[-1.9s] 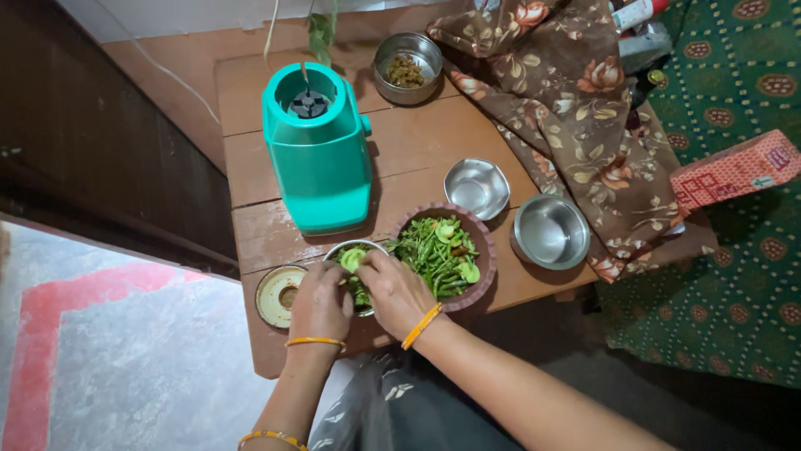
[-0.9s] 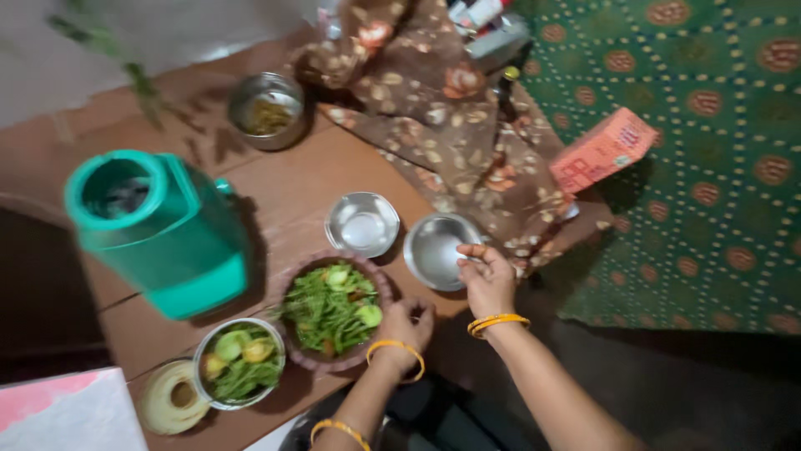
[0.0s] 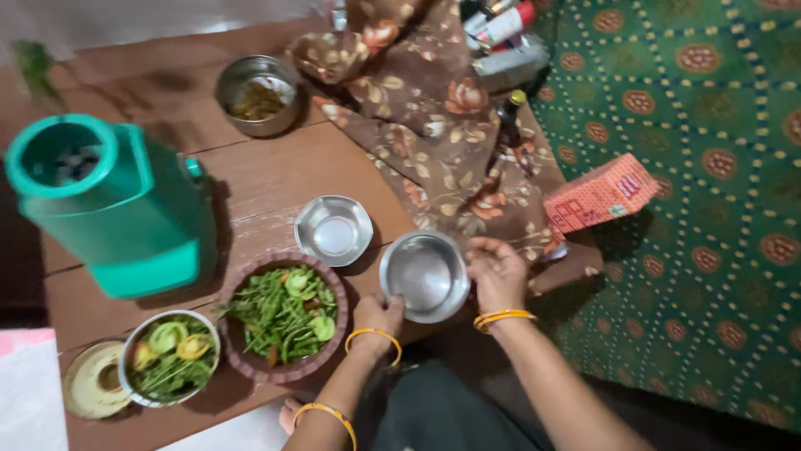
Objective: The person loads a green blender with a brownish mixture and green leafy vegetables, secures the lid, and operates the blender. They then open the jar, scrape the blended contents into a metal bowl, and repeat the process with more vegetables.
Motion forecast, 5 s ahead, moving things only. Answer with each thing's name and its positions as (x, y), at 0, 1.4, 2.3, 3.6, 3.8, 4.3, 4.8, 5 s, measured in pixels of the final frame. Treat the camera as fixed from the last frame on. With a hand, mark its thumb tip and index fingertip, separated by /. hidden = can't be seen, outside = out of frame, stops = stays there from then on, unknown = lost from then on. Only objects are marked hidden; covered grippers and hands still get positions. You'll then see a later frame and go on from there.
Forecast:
wide-rimmed round steel bowl: (424, 276) (50, 432) (34, 391) (42, 377) (28, 385) (137, 339) (364, 266) (423, 263)
left hand: (399, 296)/(391, 309) outside (20, 419)/(49, 444) (32, 405)/(59, 423) (26, 414)/(53, 431) (130, 372)/(147, 392) (350, 293)/(354, 313) (402, 297)/(399, 305)
right hand: (473, 253)/(476, 242) (201, 350)/(182, 340) (154, 359)/(145, 354) (187, 348)/(184, 341) (178, 350)/(172, 344) (227, 310)/(224, 295) (407, 253)/(408, 237) (460, 257)/(461, 245)

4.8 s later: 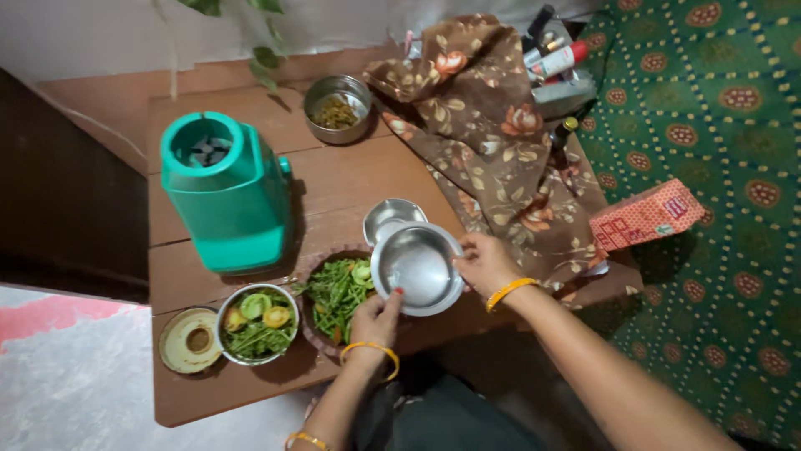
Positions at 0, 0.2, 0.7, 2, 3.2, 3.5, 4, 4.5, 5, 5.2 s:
wide-rimmed round steel bowl: (418, 268) (471, 271) (465, 281) (436, 294) stops
handful of green chilies: hidden hidden hidden (344, 310) (363, 283) (352, 293) (252, 319) (359, 267) (275, 312) (229, 331)
left hand: (399, 294)/(401, 314) (446, 303)/(441, 312) (428, 328)/(431, 322) (319, 354)/(327, 346) (251, 331)/(260, 319) (228, 326)/(235, 315) (249, 333)/(263, 315) (342, 323)/(345, 314) (238, 335)/(246, 324) (227, 337)/(230, 319)
right hand: (454, 262)/(455, 248) (502, 271)/(502, 260) (491, 282)/(496, 275) (354, 322)/(344, 310) (361, 303)/(372, 275) (355, 308)/(362, 278) (279, 330)/(273, 306) (364, 284)/(368, 265) (283, 330)/(285, 304) (253, 345)/(248, 313)

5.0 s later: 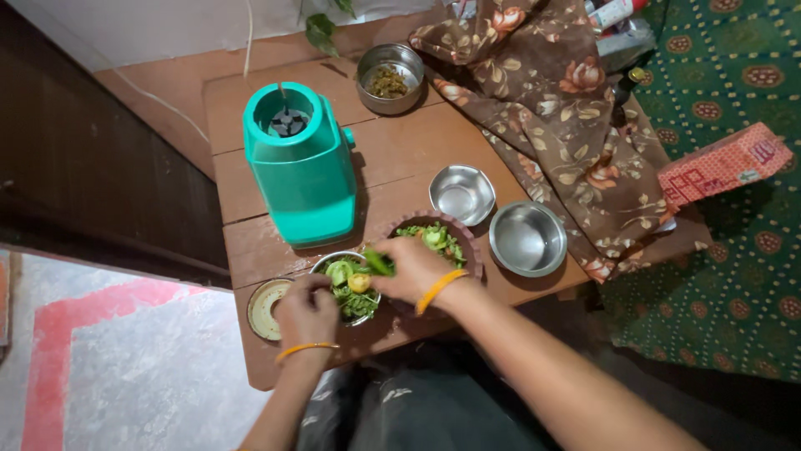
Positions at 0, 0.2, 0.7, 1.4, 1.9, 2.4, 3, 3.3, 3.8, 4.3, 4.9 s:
round white jar lid: (269, 309) (269, 309) (269, 309) (269, 309) (269, 309) (269, 309) (269, 309) (282, 307) (269, 282) (332, 267) (337, 288)
handful of green chilies: (378, 262) (334, 282) (336, 287) (342, 302) (332, 312) (332, 312) (332, 312) (332, 312) (332, 312) (332, 312) hidden
left hand: (328, 292)/(333, 282) (318, 294)/(318, 277) (334, 307)/(337, 297) (354, 328)/(354, 313) (352, 313)/(348, 305) (389, 269)/(395, 257) (271, 280)/(275, 270) (256, 317)/(246, 318) (259, 303)/(248, 295) (316, 299)/(312, 286) (330, 331)/(331, 314)
right hand: (376, 284)/(373, 260) (346, 299)/(338, 270) (356, 293)/(343, 279) (363, 286)/(360, 279) (395, 266)/(397, 255) (458, 230)/(441, 221) (431, 270)/(422, 251) (345, 287)/(341, 283) (352, 325)/(349, 317) (365, 242)/(362, 235) (360, 307)/(358, 262)

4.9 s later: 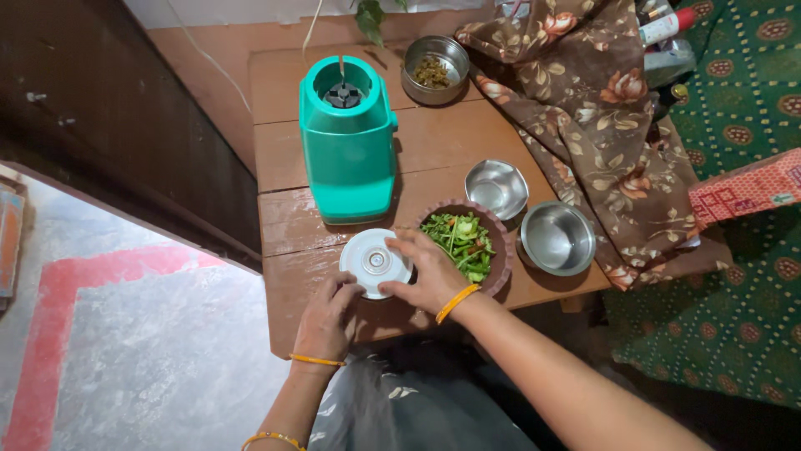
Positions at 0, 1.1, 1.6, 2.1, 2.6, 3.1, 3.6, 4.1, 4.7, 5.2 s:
steel blender jar: (376, 268) (376, 268) (376, 268) (377, 277) (397, 236) (423, 164) (299, 38) (304, 18) outside (286, 16)
round white jar lid: (376, 262) (379, 267) (378, 265) (369, 265) (381, 196) (412, 134) (357, 58) (372, 45) (346, 37) (328, 44)
left hand: (356, 308)/(360, 291) (370, 303)/(359, 255) (356, 289)/(350, 248) (344, 288)/(340, 255) (345, 259)/(326, 203) (372, 222)/(352, 174) (298, 135)/(329, 113) (332, 132)/(321, 78) (329, 139)/(318, 108) (318, 141)/(306, 116)
right hand: (388, 286)/(389, 243) (393, 296)/(390, 242) (392, 298)/(388, 236) (380, 313)/(341, 234) (401, 254)/(346, 162) (431, 192)/(364, 109) (339, 92)/(333, 37) (327, 49)/(353, 22) (373, 96)/(315, 7) (365, 93)/(296, 33)

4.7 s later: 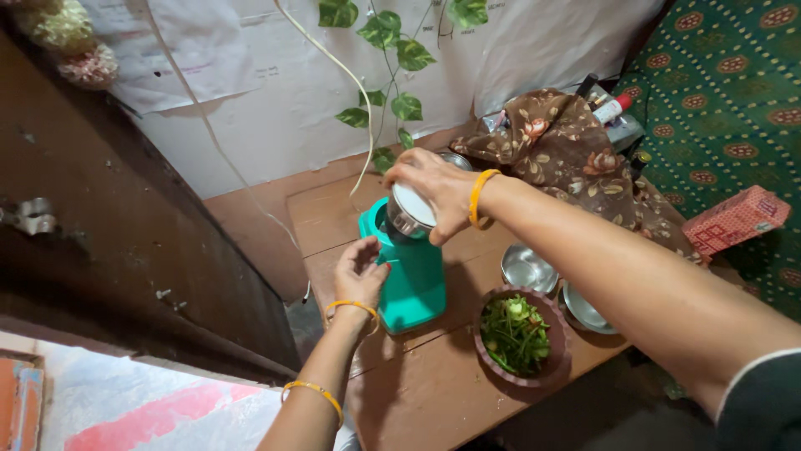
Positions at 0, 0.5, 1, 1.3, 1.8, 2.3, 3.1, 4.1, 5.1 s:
steel blender jar: (409, 214) (395, 217) (386, 219) (383, 218) (388, 213) (403, 213) (406, 209) (403, 217) hidden
round white jar lid: (414, 202) (394, 204) (384, 203) (380, 203) (390, 195) (400, 197) (403, 196) (402, 204) (409, 196)
left hand: (386, 265)/(372, 240) (376, 268)/(361, 248) (378, 278)/(360, 256) (383, 279)/(362, 257) (387, 283)/(366, 253) (385, 286)/(368, 254) (396, 291)/(367, 260) (403, 292)/(359, 251) (440, 187)/(423, 168)
right hand: (438, 238)/(385, 183) (425, 232)/(364, 198) (415, 235)/(354, 182) (397, 242)/(370, 171) (392, 233)/(369, 171) (390, 232)/(388, 170) (393, 234)/(389, 174) (398, 245)/(375, 184) (439, 246)/(429, 234)

